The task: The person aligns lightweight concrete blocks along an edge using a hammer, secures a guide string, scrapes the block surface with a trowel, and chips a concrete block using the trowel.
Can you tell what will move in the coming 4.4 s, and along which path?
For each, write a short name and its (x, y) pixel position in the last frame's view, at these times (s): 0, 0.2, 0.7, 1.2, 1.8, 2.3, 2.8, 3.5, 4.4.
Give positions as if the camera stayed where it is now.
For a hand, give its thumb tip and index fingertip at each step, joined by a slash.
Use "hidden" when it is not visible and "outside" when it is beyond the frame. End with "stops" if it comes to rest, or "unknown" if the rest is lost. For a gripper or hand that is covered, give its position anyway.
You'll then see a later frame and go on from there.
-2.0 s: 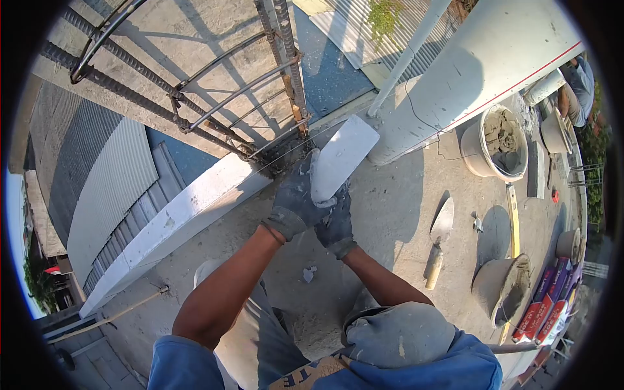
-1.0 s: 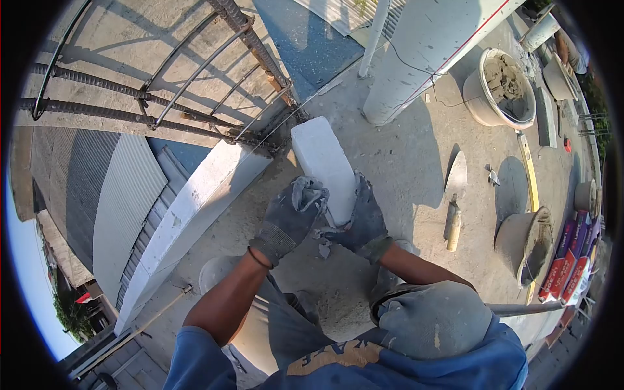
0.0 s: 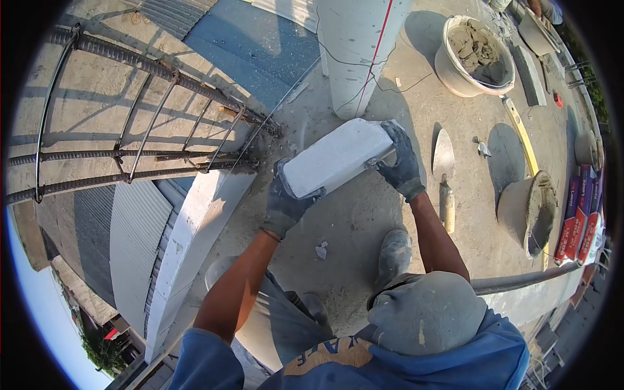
white lightweight concrete block: (337, 158) (336, 157) (321, 165) (327, 173) (343, 164) (337, 171) (364, 213) (312, 179) (302, 172)
steel trowel with wooden handle: (444, 169) (444, 169) (444, 169) (444, 169) (450, 173) (458, 203) (449, 210) (443, 200) (444, 199)
left hand: (325, 191)/(300, 161) (323, 189)/(295, 161) (308, 195)/(277, 157) (302, 206)/(283, 169) (322, 195)/(306, 148) (319, 190)/(300, 145) (359, 213)/(343, 160) (308, 206)/(277, 160) (298, 199)/(261, 154)
right hand: (370, 164)/(384, 127) (369, 159)/(385, 125) (357, 165)/(369, 133) (344, 183)/(357, 149) (444, 213)/(465, 204) (441, 242)/(452, 239) (440, 248)/(431, 245) (432, 233)/(432, 236) (431, 230)/(430, 237)

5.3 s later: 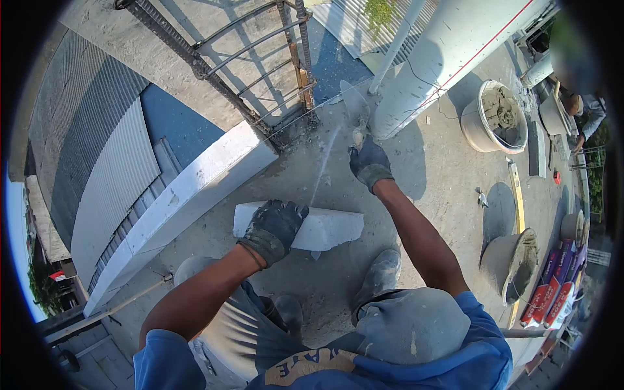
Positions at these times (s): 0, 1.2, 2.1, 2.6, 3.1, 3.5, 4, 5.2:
white lightweight concrete block: (310, 228) (286, 249) (296, 241) (353, 160) (351, 127) (350, 129) (348, 127) (290, 215)
steel trowel with wooden handle: (356, 110) (363, 98) (377, 158) (401, 185) stops
left hand: (291, 240)/(302, 209) (260, 280)/(254, 239) (268, 272)/(259, 230) (360, 179)/(329, 151) (365, 142)/(334, 123) (368, 161)/(339, 136) (365, 156)/(335, 131) (254, 244)/(244, 201)
right hand: (353, 149)/(365, 142) (350, 125)/(360, 121) (384, 192)/(384, 195) (334, 237)/(355, 181) (334, 191)/(364, 140) (340, 190)/(364, 139) (335, 183)/(363, 136) (398, 222)/(410, 210)

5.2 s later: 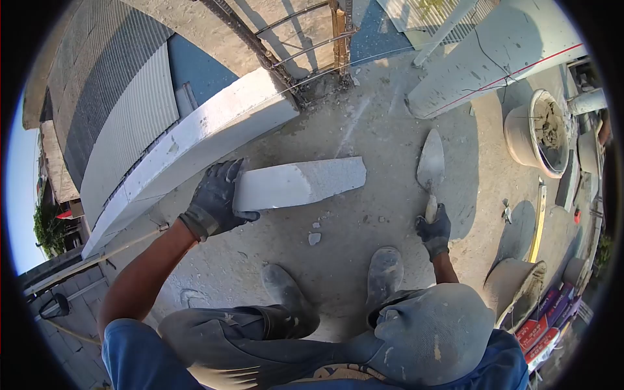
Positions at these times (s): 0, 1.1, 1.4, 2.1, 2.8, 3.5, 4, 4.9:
white lightweight concrete block: (298, 184) (361, 190) (415, 189) (365, 192) (417, 178) (425, 196) (415, 189) (420, 195)
steel trowel with wooden handle: (431, 171) (437, 191) (439, 197) (436, 196) (502, 177) (589, 265) (507, 206) (500, 194)
left hand: (251, 211)/(247, 159) (347, 230)/(368, 166) (392, 221)/(395, 158) (332, 229)/(330, 159) (394, 205)/(390, 122) (398, 221)/(406, 153) (388, 213)/(386, 145) (389, 232)/(392, 149)
right hand: (418, 215)/(433, 205) (409, 231)/(416, 230) (412, 228)/(417, 230) (416, 230)/(419, 232) (492, 258)/(496, 248) (529, 355)/(534, 317) (489, 306)/(491, 275) (486, 294)/(487, 267)

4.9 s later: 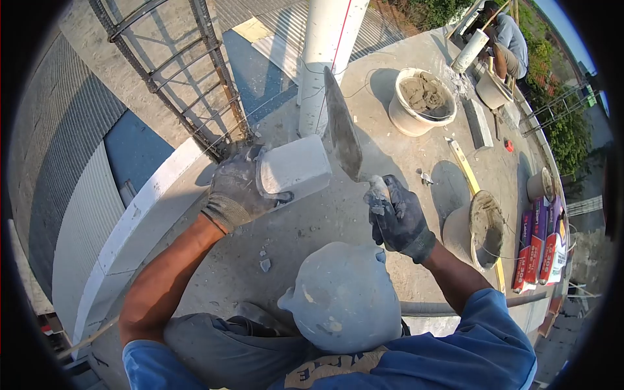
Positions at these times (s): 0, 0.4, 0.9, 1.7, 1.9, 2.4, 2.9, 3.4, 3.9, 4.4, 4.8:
white lightweight concrete block: (295, 169) (293, 171) (296, 176) (344, 193) (361, 203) (308, 181) (277, 180) stops
steel trowel with wooden handle: (346, 139) (356, 124) (377, 121) (399, 160) (392, 180) (363, 157) (307, 143) (321, 103) (312, 159) (327, 151) (373, 116)
left hand: (288, 201)/(267, 149) (283, 205)/(262, 155) (285, 207)/(263, 162) (332, 215)/(323, 169) (344, 222)/(348, 178) (295, 210)/(285, 161) (271, 212)/(246, 169) (270, 211)/(248, 165) (273, 212)/(248, 167) stops
right hand: (371, 197)/(372, 189) (373, 196)/(373, 182) (383, 194)/(372, 186) (410, 204)/(402, 202) (400, 221)/(393, 223) (391, 204)/(383, 201) (346, 182)/(346, 179) (349, 180)/(350, 170) (350, 207)/(358, 194) (356, 226)/(362, 205) (374, 200)/(375, 182)

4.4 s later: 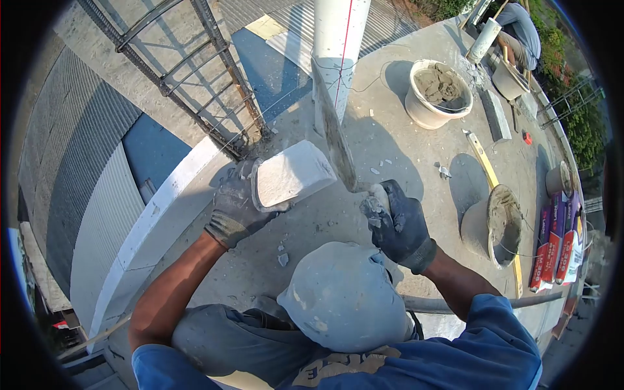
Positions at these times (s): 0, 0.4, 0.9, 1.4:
steel trowel with wooden handle: (339, 146) (381, 110) (315, 148) (332, 116)
right hand: (368, 221)/(375, 200) (384, 194)/(386, 176) (355, 186)/(360, 172) (363, 176)/(364, 166)

